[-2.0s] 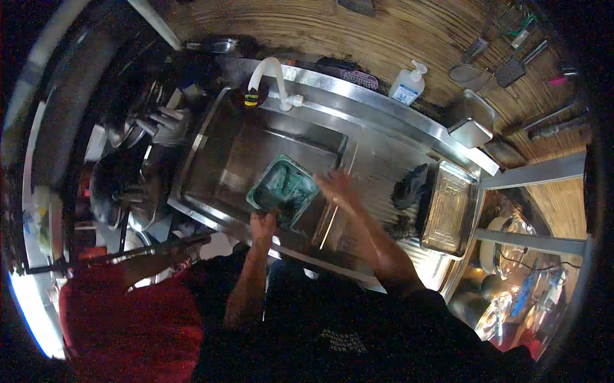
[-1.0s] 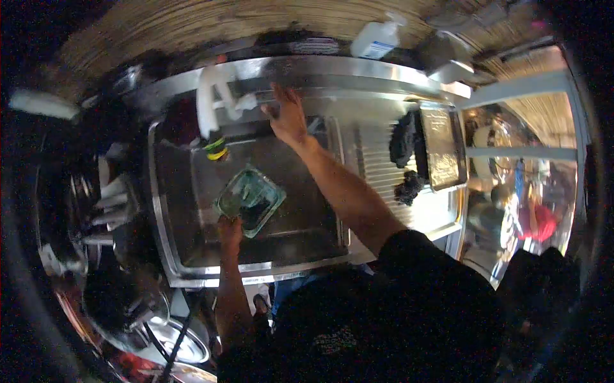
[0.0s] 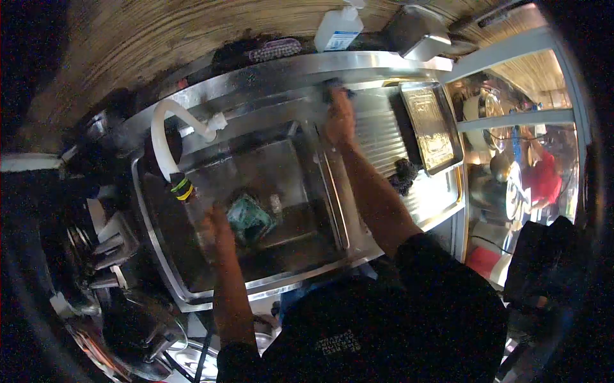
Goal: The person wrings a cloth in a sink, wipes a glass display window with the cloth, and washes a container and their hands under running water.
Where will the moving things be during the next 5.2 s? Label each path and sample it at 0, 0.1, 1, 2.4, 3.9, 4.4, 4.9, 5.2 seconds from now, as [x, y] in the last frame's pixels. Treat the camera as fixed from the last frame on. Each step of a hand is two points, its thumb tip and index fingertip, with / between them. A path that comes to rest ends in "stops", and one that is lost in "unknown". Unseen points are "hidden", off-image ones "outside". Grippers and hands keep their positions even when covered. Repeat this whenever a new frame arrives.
square container with green soapy residue: [249, 218] [249, 218] [249, 218] [249, 218] [263, 205] [287, 204] [285, 197] [323, 190]
dark cloth: [337, 94] [310, 102] [336, 116] [335, 113] [337, 121] stops
left hand: [218, 205]/[221, 206] [215, 185]/[221, 188] [225, 178]/[222, 173] [229, 183]/[224, 177] [252, 209]/[242, 208] [269, 213]/[263, 210] [246, 199]/[244, 195] [277, 177]/[273, 168]
right hand: [331, 107]/[331, 91] [307, 117]/[303, 99] [315, 123]/[329, 103] [319, 122]/[325, 102] [251, 201]/[258, 191] [276, 200]/[277, 190] [275, 197]/[277, 178] [311, 184]/[314, 178]

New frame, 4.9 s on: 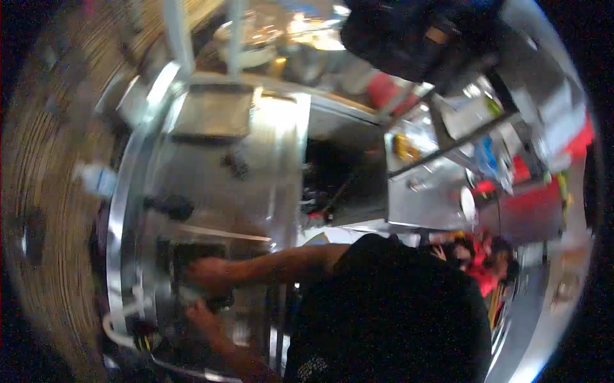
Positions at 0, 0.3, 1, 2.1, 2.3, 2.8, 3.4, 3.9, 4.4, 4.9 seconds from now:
square container with green soapy residue: [202, 276] [208, 244] [204, 221] [210, 219] stops
left hand: [199, 301]/[200, 299] [192, 270]/[187, 269] [194, 250]/[197, 249] [172, 282]/[176, 272] [162, 281]/[164, 258] [165, 291]/[166, 273] [181, 282]/[182, 275] [163, 303]/[160, 302] [171, 305]/[166, 304] [169, 297]/[165, 298]
right hand: [204, 281]/[190, 272] [200, 252]/[199, 246] [191, 231]/[191, 229] [178, 257]/[176, 258] [180, 291]/[172, 274] [175, 301]/[165, 284] [171, 288]/[171, 285] [147, 327]/[145, 322] [158, 313]/[152, 304] [164, 329]/[159, 322]

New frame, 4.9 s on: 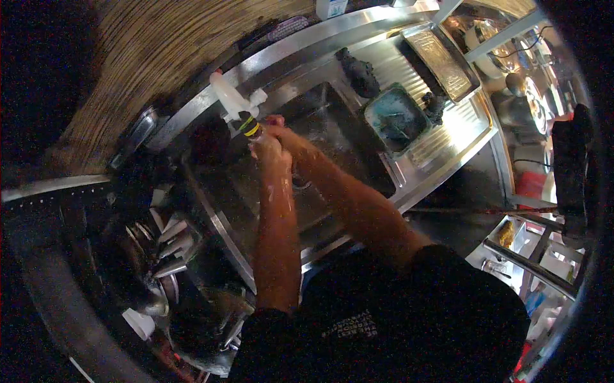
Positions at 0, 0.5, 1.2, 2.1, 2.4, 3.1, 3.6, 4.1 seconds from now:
white curved faucet spout with yellow-black nozzle: [225, 93] [225, 93] [225, 93] [225, 93] [225, 93] [275, 125] [245, 104] [226, 92]
left hand: [278, 131]/[271, 128] [275, 124]/[266, 121] [268, 127]/[280, 125] [288, 137]/[289, 138] [310, 129]/[307, 130] [363, 147]/[353, 146] [411, 160]/[399, 158] [262, 113]/[264, 119]
right hand: [253, 145]/[253, 137] [253, 181]/[245, 163] [264, 130]/[266, 131] [252, 160]/[254, 152] [265, 177]/[267, 168] [295, 170]/[300, 161] [329, 170]/[332, 165] [291, 149]/[296, 153]

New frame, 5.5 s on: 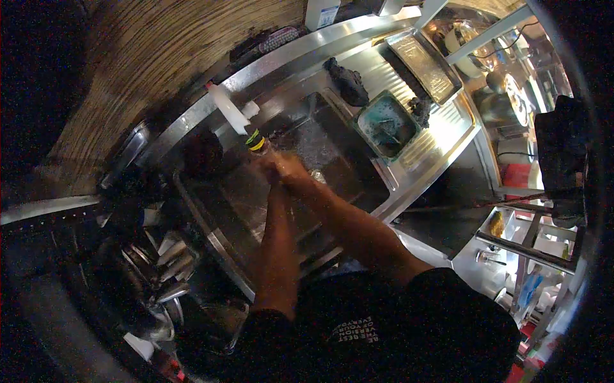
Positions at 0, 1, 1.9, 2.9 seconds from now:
left hand: [279, 148]/[276, 148] [275, 151]/[272, 149] [289, 139]/[282, 138] [284, 145]/[283, 144]
right hand: [261, 164]/[257, 150] [264, 164]/[268, 157] [253, 234]/[239, 222] [263, 139]/[259, 136]

